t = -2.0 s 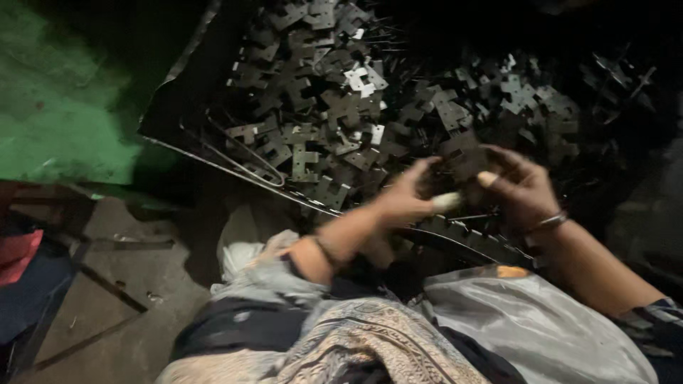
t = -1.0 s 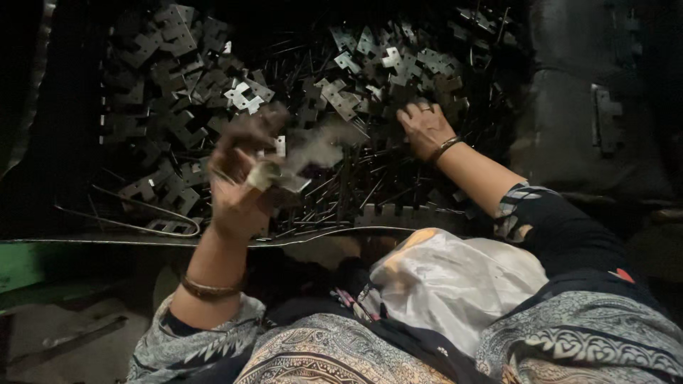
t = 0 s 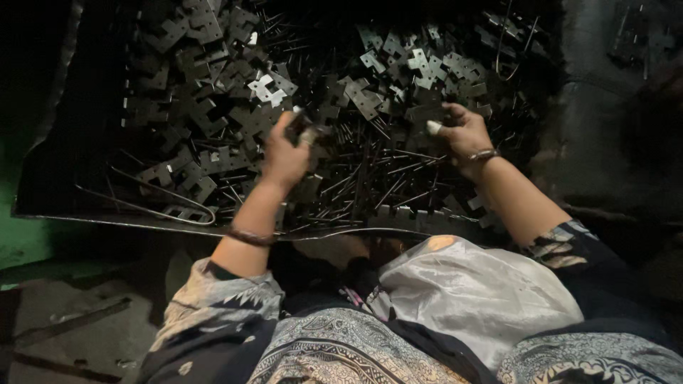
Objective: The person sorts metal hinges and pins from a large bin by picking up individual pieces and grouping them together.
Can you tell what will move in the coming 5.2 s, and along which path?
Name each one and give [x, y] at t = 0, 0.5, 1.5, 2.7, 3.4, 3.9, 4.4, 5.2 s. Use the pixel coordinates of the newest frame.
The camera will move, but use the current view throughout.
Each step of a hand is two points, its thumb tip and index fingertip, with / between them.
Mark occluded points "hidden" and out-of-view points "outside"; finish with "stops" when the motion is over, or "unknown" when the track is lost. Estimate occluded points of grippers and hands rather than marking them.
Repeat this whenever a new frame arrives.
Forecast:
notched metal hinge leaf: [303, 130] [364, 165] [639, 148] hidden hidden hidden hidden hidden
notched metal hinge leaf: [424, 122] [375, 169] [639, 148] hidden hidden hidden hidden hidden
notched metal hinge leaf: hidden hidden [292, 135] [345, 179] [639, 96] [652, 78] [646, 128] [646, 128]
notched metal hinge leaf: hidden hidden [419, 126] [402, 139] [638, 97] [649, 79] [646, 128] [646, 128]
notched metal hinge leaf: hidden hidden hidden hidden hidden [299, 151] [343, 157] [387, 193]
left hand: [313, 133]/[306, 120] [371, 166]/[371, 158] [249, 120]/[268, 111] [338, 164]/[346, 146] [290, 180]/[273, 154] [287, 175]/[288, 167] [321, 159]/[319, 138] [346, 194]/[354, 168]
right hand: [430, 130]/[433, 113] [392, 182]/[380, 151] [452, 148]/[446, 136] [404, 163]/[401, 133] [619, 123]/[636, 81] [609, 139]/[632, 95] [434, 224]/[425, 207] [417, 160]/[415, 132]

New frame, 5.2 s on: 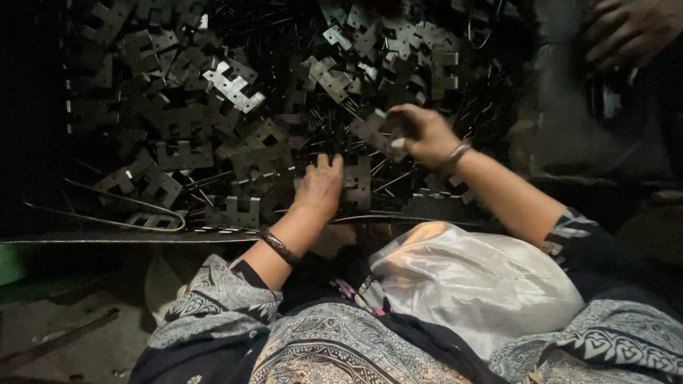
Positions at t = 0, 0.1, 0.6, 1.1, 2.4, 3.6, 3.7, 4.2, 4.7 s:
notched metal hinge leaf: [377, 133] [374, 146] [392, 122] [384, 114] [606, 99] hidden hidden hidden hidden
notched metal hinge leaf: hidden hidden [294, 167] [384, 114] [606, 99] hidden hidden hidden hidden
notched metal hinge leaf: hidden hidden hidden hidden [278, 123] [593, 67] [661, 47] [612, 100] [612, 100]
notched metal hinge leaf: hidden hidden hidden hidden hidden hidden hidden [282, 138] [286, 154]
left hand: [327, 187]/[332, 160] [327, 192]/[333, 165] [300, 155]/[306, 133] [349, 154]/[345, 141] [303, 145]/[303, 104] [296, 200]/[299, 185] [293, 193]/[300, 183] [257, 93]/[266, 87] [341, 164]/[335, 162]
right hand: [395, 146]/[390, 118] [385, 162]/[385, 128] [409, 132]/[403, 110] [415, 123]/[403, 94] [422, 159]/[402, 146] [574, 88]/[604, 76] [629, 84]/[658, 60] [395, 111]/[424, 83] [421, 115]/[424, 94]

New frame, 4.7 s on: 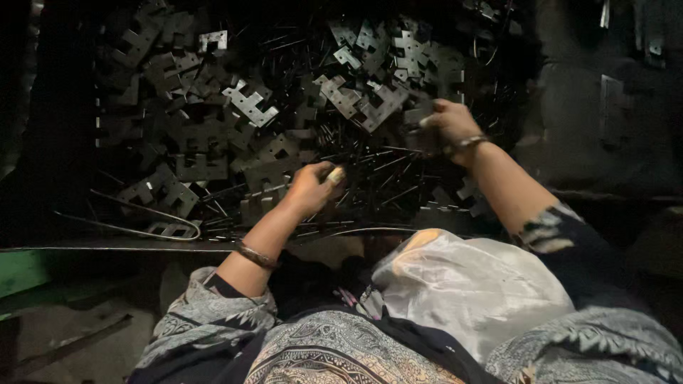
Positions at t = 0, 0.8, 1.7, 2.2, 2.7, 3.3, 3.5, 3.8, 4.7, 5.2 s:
notched metal hinge leaf: [289, 164] [289, 185] [329, 197] [150, 318] [76, 319] outside [101, 254] [201, 152] [291, 140] [377, 128]
notched metal hinge leaf: [420, 123] [409, 142] [348, 167] hidden hidden hidden [398, 106] [402, 141] [415, 107] [386, 128]
left hand: [344, 173]/[338, 170] [265, 157]/[291, 148] [306, 165]/[340, 156] [199, 286]/[193, 272] outside [9, 284]/outside [134, 226]/[122, 220] [237, 155]/[230, 140] [258, 119]/[282, 110] [346, 123]/[375, 133]
right hand: [424, 124]/[426, 104] [411, 166]/[409, 140] [352, 187]/[351, 157] [409, 148]/[410, 120] [363, 138]/[364, 112] [355, 123]/[356, 99] [379, 116]/[379, 94] [415, 154]/[413, 134] [411, 140]/[411, 111] [397, 156]/[389, 124]

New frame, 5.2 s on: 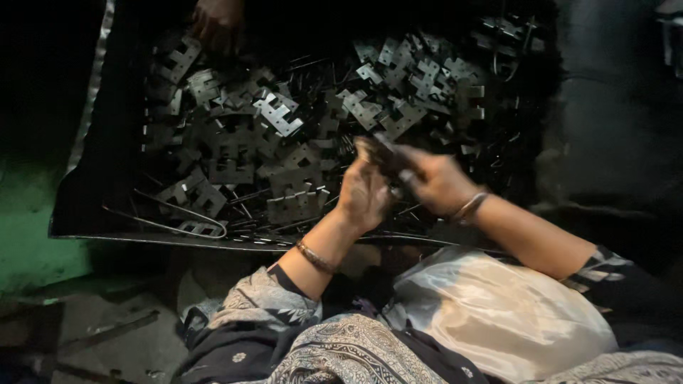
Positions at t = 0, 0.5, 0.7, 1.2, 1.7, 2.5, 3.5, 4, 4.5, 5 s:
notched metal hinge leaf: [380, 156] [604, 112] [620, 123] [620, 123] [620, 123] hidden hidden hidden hidden hidden
notched metal hinge leaf: [388, 156] [604, 112] [620, 123] [620, 123] [620, 123] hidden hidden hidden hidden hidden
notched metal hinge leaf: hidden hidden hidden hidden [445, 133] [404, 157] [373, 169] [552, 113] [617, 140] hidden
notched metal hinge leaf: hidden hidden hidden hidden hidden [306, 161] [364, 178] [552, 113] [617, 140] hidden
left hand: [354, 147]/[382, 156] [290, 212]/[287, 189] [297, 182]/[293, 170] [345, 166]/[343, 158] [349, 148]/[347, 143] [313, 158]/[314, 150] [356, 170]/[367, 160] [314, 224]/[321, 196] [291, 217]/[293, 214] [244, 133]/[259, 120]
right hand: [403, 179]/[395, 148] [593, 143]/[618, 108] [491, 127]/[500, 110] [421, 127]/[397, 111] [452, 149]/[448, 132] [417, 167]/[411, 155] [403, 181]/[394, 145] [548, 130]/[550, 123] [503, 129]/[509, 111] [373, 133]/[371, 118]

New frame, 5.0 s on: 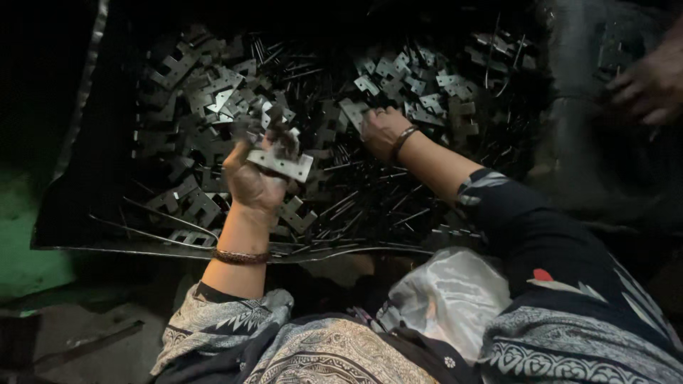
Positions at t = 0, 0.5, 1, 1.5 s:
notched metal hinge leaf: [281, 164] [317, 162] [325, 179] [408, 167]
notched metal hinge leaf: [355, 115] [421, 154] [416, 167] [410, 167]
left hand: [249, 136]/[264, 124] [351, 169]/[352, 161] [325, 171]/[332, 160] [371, 198]/[363, 173]
right hand: [373, 139]/[371, 124] [447, 146]/[440, 141] [431, 182]/[430, 156] [436, 177]/[424, 154]

